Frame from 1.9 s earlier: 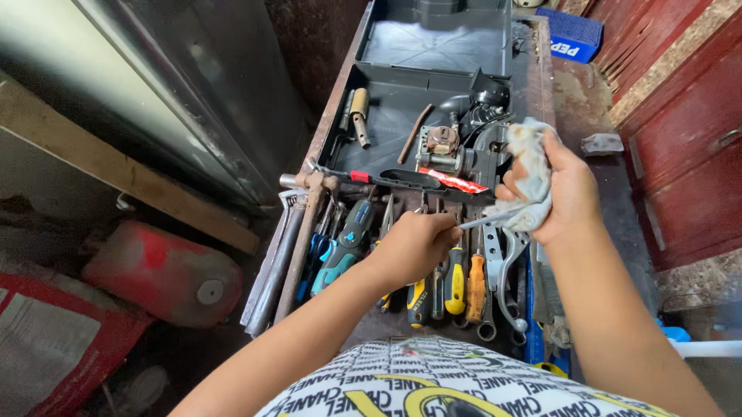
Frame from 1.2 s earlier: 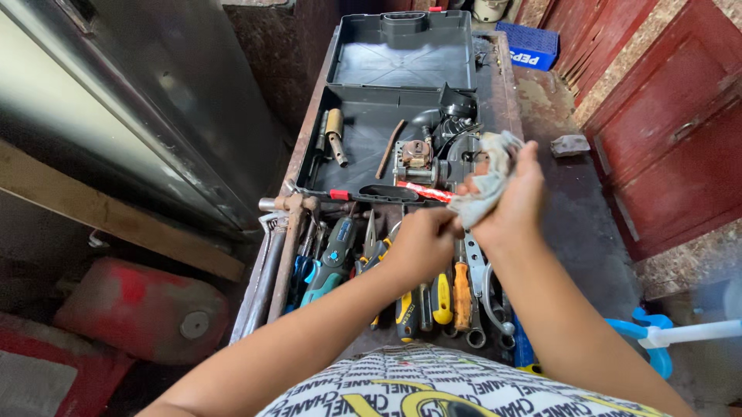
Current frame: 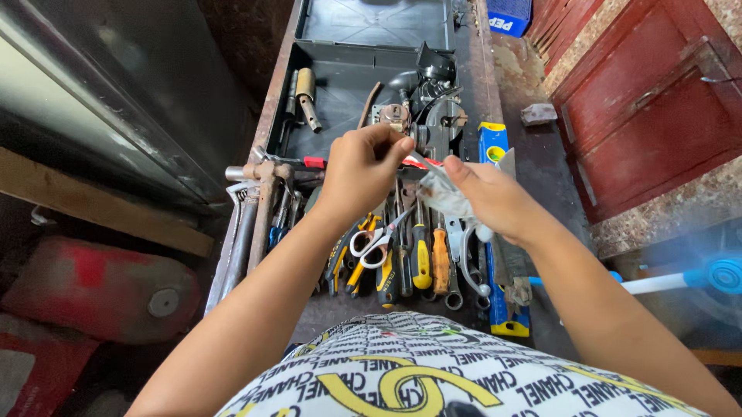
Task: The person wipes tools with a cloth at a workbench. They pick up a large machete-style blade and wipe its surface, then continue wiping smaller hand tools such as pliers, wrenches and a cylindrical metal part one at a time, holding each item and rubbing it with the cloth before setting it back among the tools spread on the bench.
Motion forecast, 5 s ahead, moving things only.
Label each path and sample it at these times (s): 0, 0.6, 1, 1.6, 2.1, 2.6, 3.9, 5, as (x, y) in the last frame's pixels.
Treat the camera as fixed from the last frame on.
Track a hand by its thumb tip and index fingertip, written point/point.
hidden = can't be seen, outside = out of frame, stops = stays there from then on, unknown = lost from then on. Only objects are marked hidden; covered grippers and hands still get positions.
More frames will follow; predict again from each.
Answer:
stained white cloth: (446, 197) (532, 218) (521, 235) (489, 216) (461, 148) (470, 152) (529, 183) (578, 198)
slim steel rod tool: (425, 164) (415, 172) (428, 205) hidden hidden hidden hidden hidden
left hand: (409, 144)/(399, 152) (423, 139)/(415, 154) (443, 178)/(432, 193) (373, 154)/(378, 150) (310, 139)/(303, 129) (308, 130)/(300, 128) (526, 194)/(530, 183) (541, 179)/(546, 165)
right hand: (453, 160)/(432, 189) (559, 179)/(530, 193) (550, 199)/(519, 212) (515, 181)/(486, 194) (494, 120)/(459, 112) (498, 124)/(467, 115) (537, 141)/(516, 151) (584, 135)/(564, 162)

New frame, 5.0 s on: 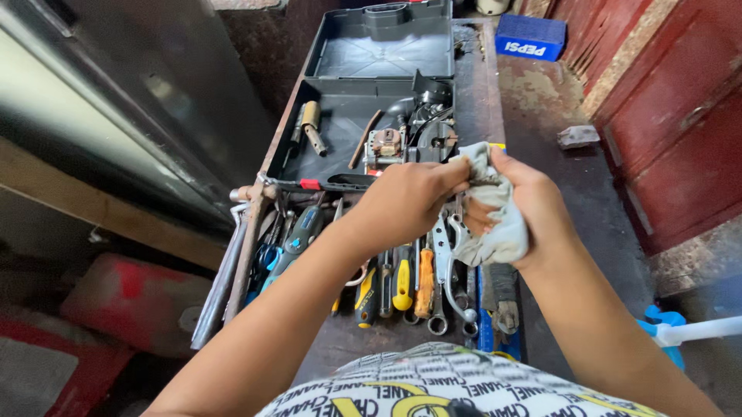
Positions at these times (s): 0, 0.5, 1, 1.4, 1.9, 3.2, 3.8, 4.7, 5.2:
stained white cloth: (493, 208) (497, 169) (504, 148) (465, 172) (462, 225) (536, 209) (517, 216) (498, 191) (485, 182)
L-shaped hex key: hidden (449, 137) (491, 162) (446, 157) (439, 167) (413, 225) (412, 244) stops
left hand: (449, 189)/(454, 176) (442, 159)/(450, 179) (469, 203)/(470, 184) (450, 188)/(442, 186) (432, 168)/(423, 175) (411, 217)/(406, 216) (427, 227)/(419, 217) (375, 165)/(377, 158) (305, 158)/(293, 145)
right hand: (494, 146)/(473, 173) (538, 128)/(499, 120) (515, 129)/(508, 114) (462, 176)/(470, 174) (459, 176)/(439, 193) (565, 175)/(531, 171) (539, 186)/(508, 178) (544, 170)/(498, 153) (529, 162)/(488, 145)

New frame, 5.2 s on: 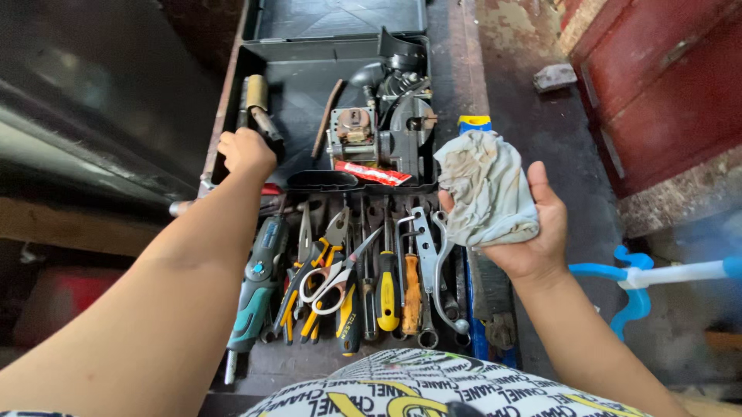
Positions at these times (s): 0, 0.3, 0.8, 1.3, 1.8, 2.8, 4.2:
stained white cloth: (487, 189) (483, 193) (448, 188) (486, 203) (497, 176) (527, 202) (480, 286)
long silver hex key: hidden hidden hidden (479, 241) (492, 224) (489, 226) (463, 245)
left hand: (261, 153)/(243, 139) (268, 145)/(253, 134) (438, 211)/(437, 201) (470, 251)/(465, 247) (461, 254)/(454, 250) (476, 230)/(489, 256) (444, 281)/(457, 263)
right hand: (540, 159)/(487, 142) (537, 165)/(484, 148) (458, 185)/(438, 191) (510, 172)/(480, 175) (513, 157)/(494, 160) (549, 158)/(517, 161) (470, 240)/(447, 259)

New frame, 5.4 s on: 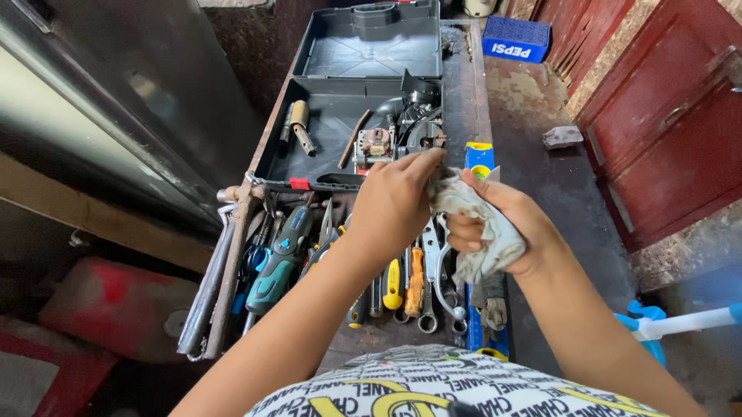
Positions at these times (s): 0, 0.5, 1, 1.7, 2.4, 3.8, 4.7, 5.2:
stained white cloth: (481, 224) (482, 238) (539, 228) (512, 241) (499, 254) (511, 186) (480, 186) (470, 154)
long silver hex key: hidden (426, 170) (414, 210) hidden hidden (407, 235) stops
tubular metal socket wrench with holes: (304, 139) (304, 139) (304, 139) (304, 139) (304, 139) (304, 139) (330, 113) (452, 192)
left hand: (427, 185)/(442, 154) (397, 170)/(408, 155) (415, 204)/(411, 203) (423, 224)/(430, 222) (421, 229)/(427, 227) (332, 162)/(332, 161) (338, 134)/(336, 128) (449, 211)/(457, 193)
right hand: (471, 172)/(460, 199) (474, 201)/(462, 224) (547, 184)/(530, 201) (516, 201)/(502, 218) (499, 212)/(481, 227) (529, 154)/(499, 150) (510, 162)/(479, 152) (481, 155)/(478, 129)

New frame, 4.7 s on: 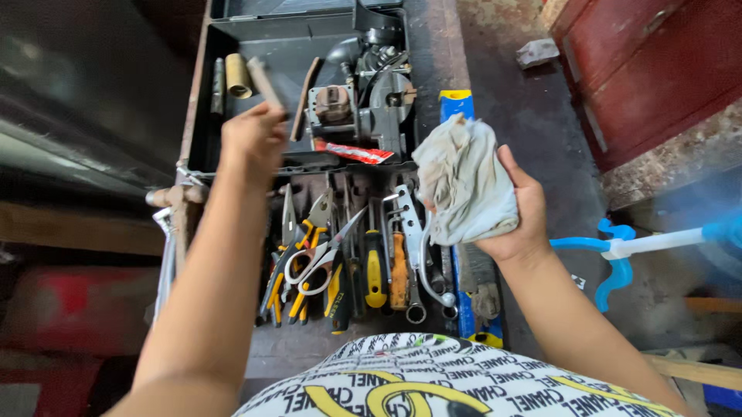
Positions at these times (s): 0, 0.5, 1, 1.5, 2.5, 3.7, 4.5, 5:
stained white cloth: (466, 180) (452, 153) (479, 197) (506, 189) (474, 185) (516, 168) (419, 177) (470, 257)
tubular metal socket wrench with holes: (264, 86) (434, 209) (463, 260) (495, 257) (473, 235) (427, 202) (406, 220) (436, 251)
left hand: (282, 110)/(278, 101) (431, 221)/(439, 198) (446, 244)/(457, 253) (498, 263)/(482, 256) (470, 229)/(470, 236) (394, 186)/(390, 195) (430, 219)/(412, 222) (429, 240)/(422, 228)
right hand: (503, 146)/(461, 135) (469, 156)/(460, 115) (500, 184)/(479, 160) (547, 138)/(503, 158) (505, 174)/(478, 160) (575, 150)/(523, 121) (431, 173)/(430, 182) (439, 195)/(426, 223)

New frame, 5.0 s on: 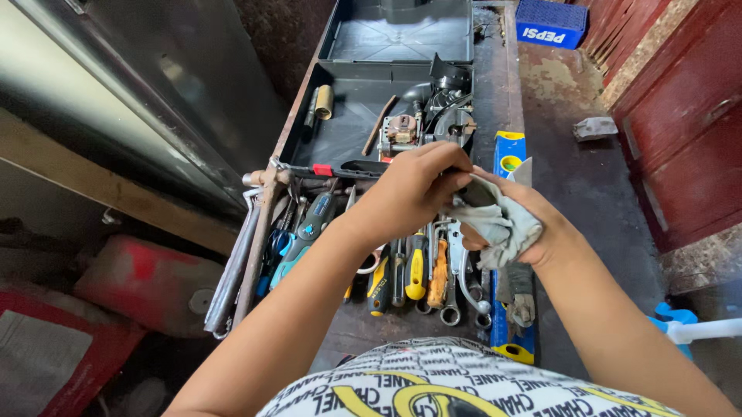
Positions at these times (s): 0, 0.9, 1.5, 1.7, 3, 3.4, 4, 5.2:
stained white cloth: (499, 220) (456, 201) (425, 159) (430, 157) (513, 211) (513, 214) (431, 165) (433, 149)
tubular metal socket wrench with holes: (473, 192) (430, 145) hidden hidden (416, 186) (403, 188) (403, 188) hidden
slim dark steel cylindrical tool: (312, 108) (312, 108) (312, 108) (312, 108) (312, 108) (312, 108) (312, 108) (388, 143)
left hand: (469, 181)/(465, 172) (418, 127)/(432, 129) (440, 202)/(445, 198) (435, 202)/(438, 188) (408, 193)/(416, 178) (392, 168)/(394, 163) (320, 147)/(307, 130) (403, 163)/(409, 148)
right hand: (479, 167)/(465, 186) (451, 164)/(436, 174) (431, 157)/(441, 155) (442, 144)/(446, 156) (524, 180)/(510, 181) (537, 177)/(511, 178) (466, 140)/(428, 125) (463, 127)/(437, 117)

